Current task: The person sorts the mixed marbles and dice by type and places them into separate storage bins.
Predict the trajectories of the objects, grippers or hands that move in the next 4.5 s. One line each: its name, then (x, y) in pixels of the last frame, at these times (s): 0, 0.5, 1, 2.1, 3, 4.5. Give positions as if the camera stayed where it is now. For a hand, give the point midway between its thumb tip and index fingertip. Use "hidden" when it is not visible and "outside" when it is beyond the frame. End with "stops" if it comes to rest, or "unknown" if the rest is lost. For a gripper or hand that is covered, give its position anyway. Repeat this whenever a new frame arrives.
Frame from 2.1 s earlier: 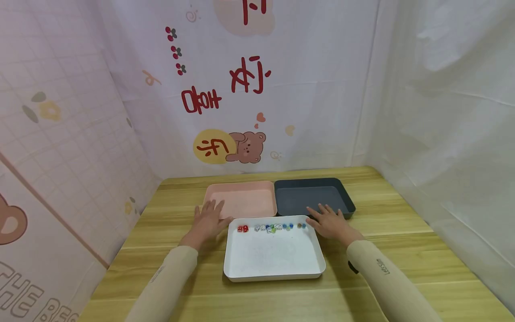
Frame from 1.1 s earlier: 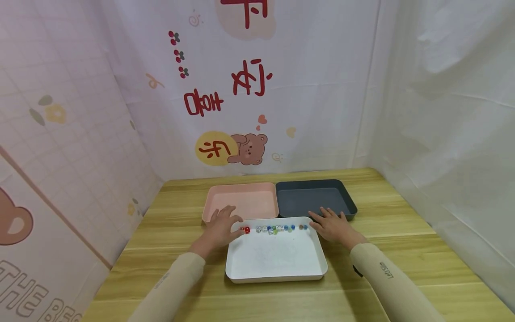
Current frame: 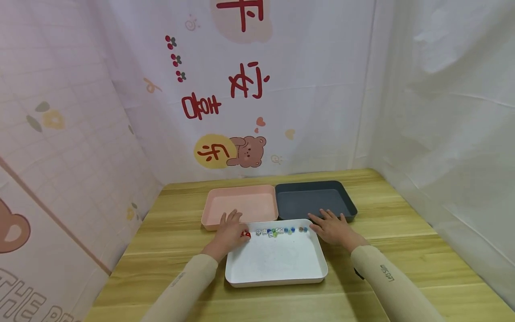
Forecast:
large red die: (248, 234) (244, 221) (239, 204) hidden (231, 208) (231, 208)
left hand: (249, 238) (245, 225) (241, 208) (238, 205) (233, 209) (240, 238)

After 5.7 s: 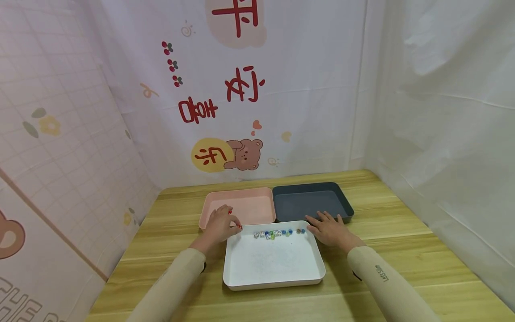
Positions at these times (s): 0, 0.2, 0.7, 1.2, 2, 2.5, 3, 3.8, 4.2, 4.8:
small red die: (241, 228) (240, 225) (242, 229) (241, 225) (239, 220) (235, 209) hidden hidden (231, 206) (231, 206)
left hand: (240, 231) (240, 227) (242, 231) (240, 240) (239, 224) (235, 213) (237, 211) (237, 209) (236, 209) (244, 218)

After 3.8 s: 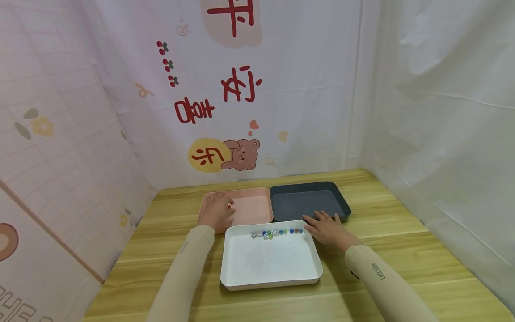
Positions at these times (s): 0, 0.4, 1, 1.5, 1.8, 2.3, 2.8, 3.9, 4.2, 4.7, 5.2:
white die: (253, 235) (253, 235) (253, 235) (253, 235) (253, 235) (253, 235) (252, 236) (251, 221) (246, 214) (238, 209) (236, 208)
left hand: (234, 209) (233, 209) (241, 219) (247, 229) (250, 235) (254, 238) (253, 240) (251, 224) (247, 217) (239, 209) (238, 210)

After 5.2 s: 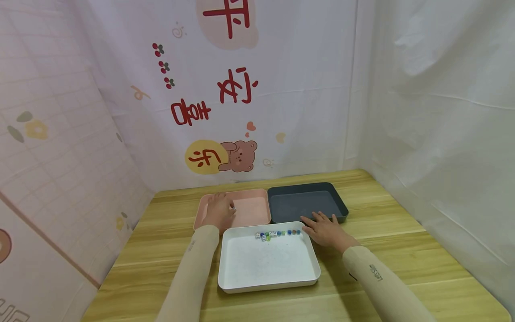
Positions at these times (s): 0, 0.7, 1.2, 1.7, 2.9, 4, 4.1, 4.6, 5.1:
white die: (257, 236) (257, 236) (257, 236) (257, 236) (257, 236) (256, 229) (254, 226) (241, 212) hidden
left hand: (235, 212) (234, 209) (237, 209) (243, 213) (257, 239) (256, 232) (254, 229) (242, 215) (230, 213)

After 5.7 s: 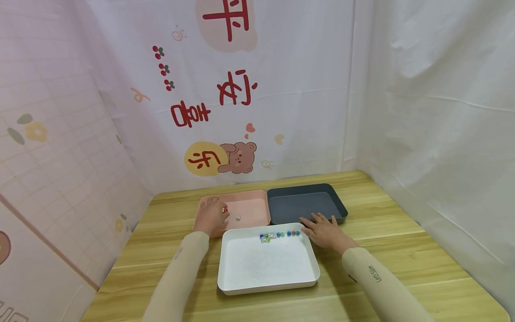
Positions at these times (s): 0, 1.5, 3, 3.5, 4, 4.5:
blue glass marble: (289, 233) (289, 233) (289, 235) (288, 225) (296, 212) (298, 209)
left hand: (228, 213) (224, 241) stops

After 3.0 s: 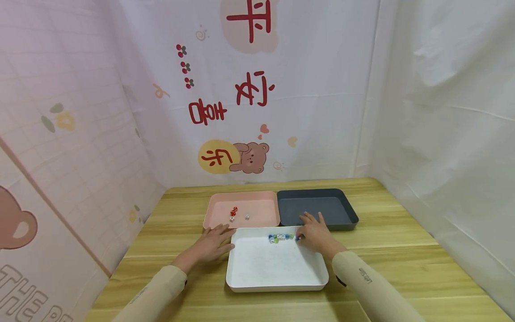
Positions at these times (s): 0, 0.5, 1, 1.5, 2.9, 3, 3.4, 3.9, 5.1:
blue glass marble: (298, 238) (298, 227) (307, 215) (308, 212) hidden hidden hidden hidden (281, 209)
right hand: (299, 242) (300, 232) (308, 218) (308, 214) (307, 212) (306, 213) (302, 215) (299, 224) (293, 240)

